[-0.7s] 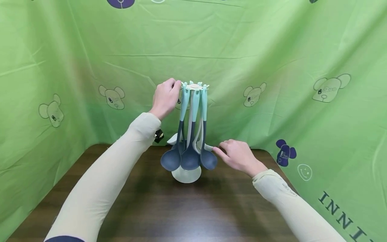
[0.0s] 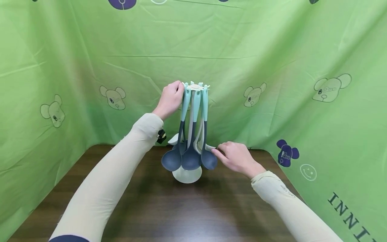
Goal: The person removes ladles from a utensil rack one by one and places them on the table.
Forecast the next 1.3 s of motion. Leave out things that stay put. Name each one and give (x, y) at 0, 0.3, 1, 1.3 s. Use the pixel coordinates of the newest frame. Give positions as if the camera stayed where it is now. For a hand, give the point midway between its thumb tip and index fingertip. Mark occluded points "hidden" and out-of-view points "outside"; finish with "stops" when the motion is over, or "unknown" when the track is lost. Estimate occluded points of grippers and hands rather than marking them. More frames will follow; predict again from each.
right hand: (221, 154) (221, 155) (217, 152) (213, 149)

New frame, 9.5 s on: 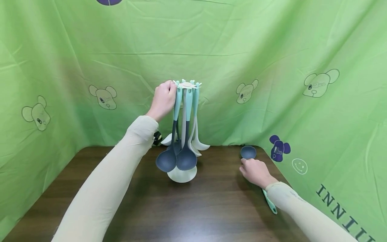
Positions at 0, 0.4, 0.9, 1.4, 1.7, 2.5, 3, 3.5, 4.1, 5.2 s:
dark gray ladle with mint handle: (187, 130) (187, 130) (187, 130) (187, 130) (187, 130) (187, 130) (188, 130) (191, 132) (201, 135) (232, 162)
right hand: (248, 168) (230, 162) (216, 155) (203, 143) (201, 139) (190, 136) (190, 137) (195, 139) (204, 143) (237, 164)

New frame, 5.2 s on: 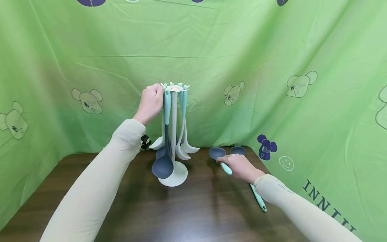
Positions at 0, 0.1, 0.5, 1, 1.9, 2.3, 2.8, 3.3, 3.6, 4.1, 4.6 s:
dark gray ladle with mint handle: (222, 163) (223, 164) (227, 168) (231, 171) (232, 179) stops
right hand: (227, 164) (228, 165) (230, 169) (234, 170) (235, 176) (233, 173) (220, 166) (201, 154) (194, 142) (187, 131) (185, 134)

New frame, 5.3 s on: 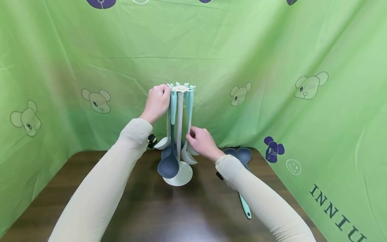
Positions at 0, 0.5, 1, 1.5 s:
white ladle with mint handle: (189, 127) (190, 128) (194, 126) (208, 126)
right hand: (192, 137) (192, 134) (197, 132) (210, 132)

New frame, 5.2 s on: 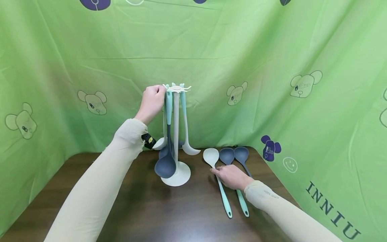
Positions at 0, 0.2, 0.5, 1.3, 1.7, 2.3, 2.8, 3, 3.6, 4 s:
right hand: (220, 174) (220, 172) (219, 170) (214, 166) (201, 154) (185, 139) (181, 138) (182, 138) (185, 136) (190, 133)

